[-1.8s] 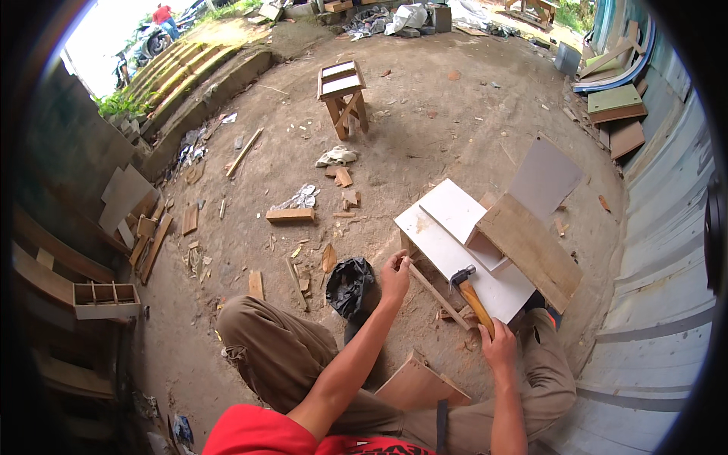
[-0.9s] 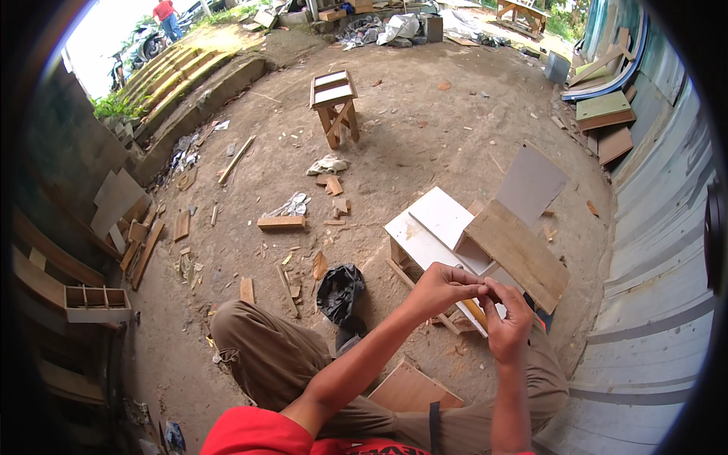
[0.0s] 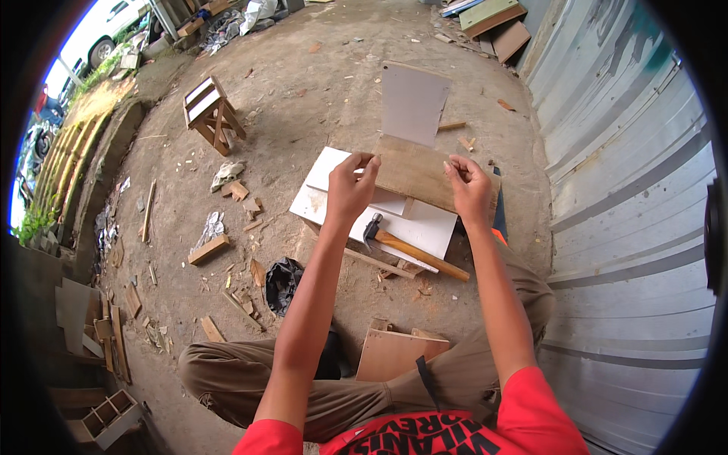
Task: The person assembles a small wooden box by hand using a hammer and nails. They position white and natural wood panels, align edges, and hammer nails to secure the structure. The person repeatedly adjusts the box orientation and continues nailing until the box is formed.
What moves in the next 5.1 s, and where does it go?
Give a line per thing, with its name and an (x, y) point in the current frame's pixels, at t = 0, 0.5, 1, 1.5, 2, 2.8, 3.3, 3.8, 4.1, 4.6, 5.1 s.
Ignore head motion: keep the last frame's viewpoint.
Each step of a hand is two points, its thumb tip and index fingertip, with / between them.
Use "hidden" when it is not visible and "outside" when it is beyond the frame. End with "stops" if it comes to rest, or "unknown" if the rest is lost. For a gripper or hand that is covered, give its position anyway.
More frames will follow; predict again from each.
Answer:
small metal nail: (447, 162) (433, 144) (453, 119) (451, 122) (432, 161) (428, 170) (424, 171) (417, 187) stops
left hand: (377, 160)/(377, 161) (418, 171)/(408, 145) (422, 212)/(412, 146) (423, 211)/(408, 151) (404, 156)/(408, 154) (419, 204)/(415, 206) (420, 205)/(416, 208) (420, 204)/(416, 207) (421, 204)/(415, 210) (420, 205)/(414, 208) (412, 198)/(411, 188)
right hand: (447, 166)/(449, 163) (435, 143)/(438, 143) (456, 120)/(458, 120) (452, 124)/(453, 126) (437, 162)/(441, 162) (428, 169)/(434, 167) (423, 171)/(429, 169) (420, 190)/(423, 188) stops

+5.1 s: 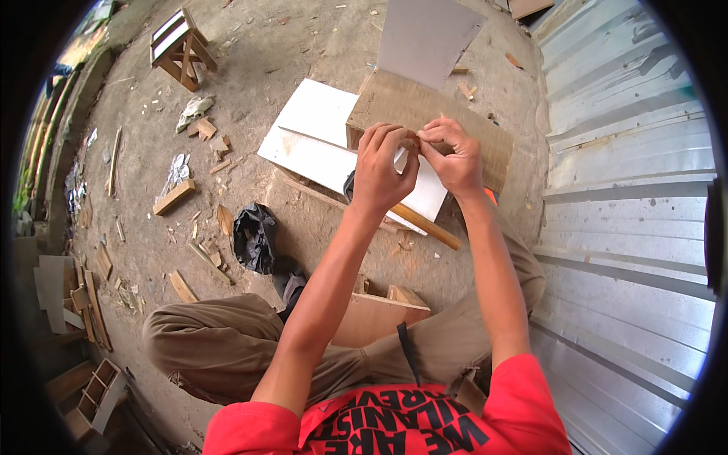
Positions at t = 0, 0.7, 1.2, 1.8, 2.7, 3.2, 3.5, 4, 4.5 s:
claw hammer with wooden handle: (402, 212) (402, 212) (402, 212) (403, 210) (456, 214) (464, 178) (461, 178) (463, 176) (482, 192)
right hand: (420, 143)/(421, 137) (417, 142)/(422, 141) (417, 141)/(420, 140) (406, 219)/(419, 200) (470, 249)/(473, 237) (482, 220)/(487, 208) (480, 219)/(486, 207) (479, 220)/(486, 209) (465, 220)/(463, 230)

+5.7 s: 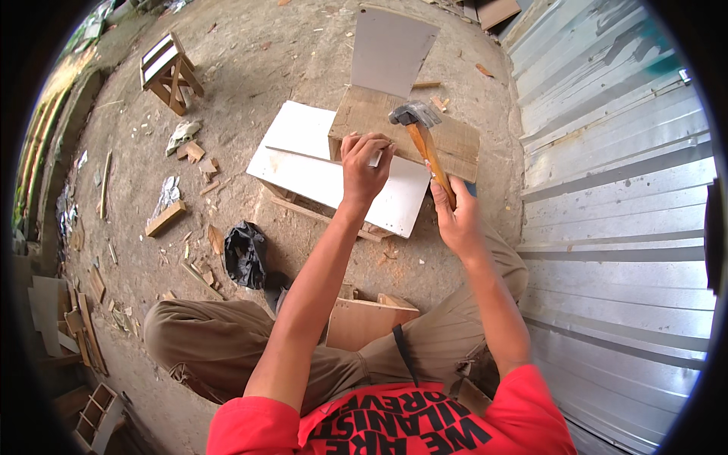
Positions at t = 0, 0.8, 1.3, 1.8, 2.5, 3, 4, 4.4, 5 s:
claw hammer with wooden handle: (430, 155) (429, 162) (429, 164) (435, 156) (430, 167) (431, 169) (433, 158) (427, 178) (443, 173)
left hand: (393, 147)/(389, 146) (392, 148)/(390, 146) (391, 157)/(388, 147) (388, 159)/(389, 147) (389, 160)/(389, 146) (393, 154)/(390, 142) (390, 149)/(390, 141) (386, 163)/(387, 142) (395, 162)/(386, 111)
right hand: (433, 186)/(435, 184) (441, 190)/(447, 196) (438, 192)/(446, 194) (443, 189)/(447, 189) (441, 195)/(447, 199) (439, 197)/(444, 202) (439, 193)/(447, 201) (420, 202)/(416, 202) (430, 192)/(435, 187)

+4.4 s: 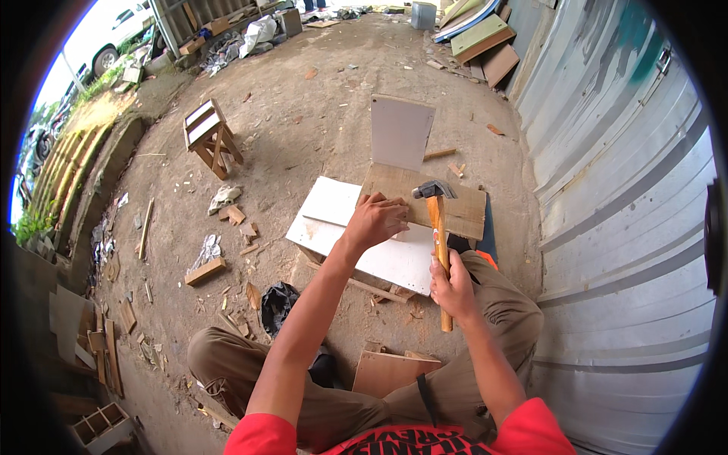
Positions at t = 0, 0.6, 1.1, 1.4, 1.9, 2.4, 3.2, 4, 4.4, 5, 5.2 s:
claw hammer with wooden handle: (439, 239) (454, 234) (436, 239) (432, 238) (437, 236) (429, 250) (430, 251) (427, 249) (441, 230) (425, 248) (448, 216)
left hand: (405, 229)/(405, 210) (413, 227)/(403, 183) (409, 228)/(397, 178) (404, 231)/(399, 180) (407, 230)/(392, 172) (407, 226)/(393, 172) (403, 231)/(393, 174) (404, 230)/(385, 170) stops
right hand: (434, 260)/(432, 261) (443, 251)/(449, 247) (430, 257)/(435, 247) (428, 266)/(433, 251) (437, 266)/(443, 246) (430, 276)/(436, 260) (431, 275)/(438, 259) (429, 277)/(437, 259) (438, 268)/(446, 244) (428, 271)/(435, 255) (441, 261)/(451, 234)

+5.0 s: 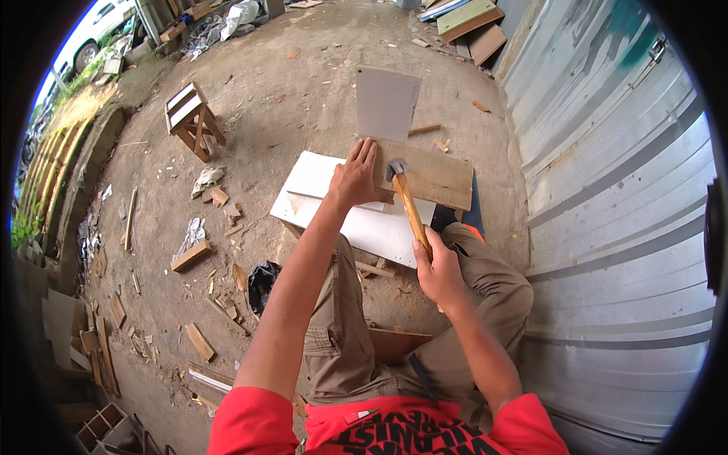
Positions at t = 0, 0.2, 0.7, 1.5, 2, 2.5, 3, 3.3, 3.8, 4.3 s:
claw hammer with wooden handle: (413, 217) (436, 183) (420, 218) (416, 223) (417, 210) (410, 205) (411, 259) (384, 231) (399, 235) (399, 235)
left hand: (390, 204)/(372, 142) (389, 205)/(371, 143) (390, 204)/(372, 142) (391, 203)/(372, 143) (385, 200)/(370, 142) (367, 183)/(356, 138) (337, 218)/(327, 198) (299, 234)/(290, 220) (278, 249)/(261, 222) (266, 283)/(261, 287)
right hand: (417, 241)/(423, 225) (430, 230)/(438, 203) (421, 246)/(426, 231) (419, 246)/(426, 228) (417, 241)/(425, 226) (414, 237)/(421, 224) (420, 276)/(434, 266) (398, 243)/(410, 230) (327, 248)/(328, 233) (315, 257)/(321, 248)

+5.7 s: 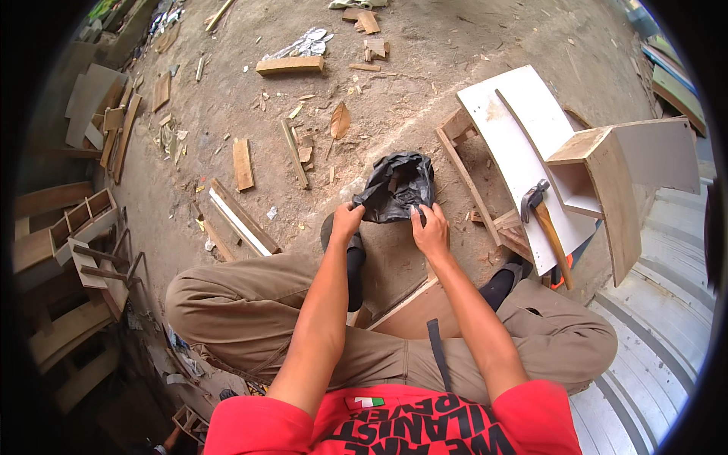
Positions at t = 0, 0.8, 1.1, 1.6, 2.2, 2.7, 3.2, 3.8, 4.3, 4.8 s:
claw hammer with wooden handle: (549, 233) (549, 233) (549, 233) (549, 233) (549, 233) (548, 234) (568, 266) (568, 266) (552, 242) (564, 223)
black plastic bag: (397, 187) (401, 193) (401, 194) (402, 194) (417, 208) stops
small metal nail: hidden hidden hidden hidden (472, 165) (544, 163) (612, 182) (604, 199) (553, 141) (526, 104)
left hand: (358, 205)/(357, 205) (391, 198)/(388, 179) (392, 193)/(385, 178) (387, 183)/(386, 174) (470, 166)/(474, 159) (545, 164)/(542, 153) (612, 174)/(609, 169) (608, 195)/(603, 189) (557, 137)/(554, 141) (524, 100)/(528, 97)
right hand: (413, 210)/(421, 202) (402, 188)/(404, 177) (398, 185)/(403, 181) (404, 186)/(411, 182) (485, 161)/(487, 155) (514, 190)/(532, 178) (629, 219)/(624, 193) (602, 214)/(600, 207) (514, 217)/(536, 200) (542, 205)/(554, 190)

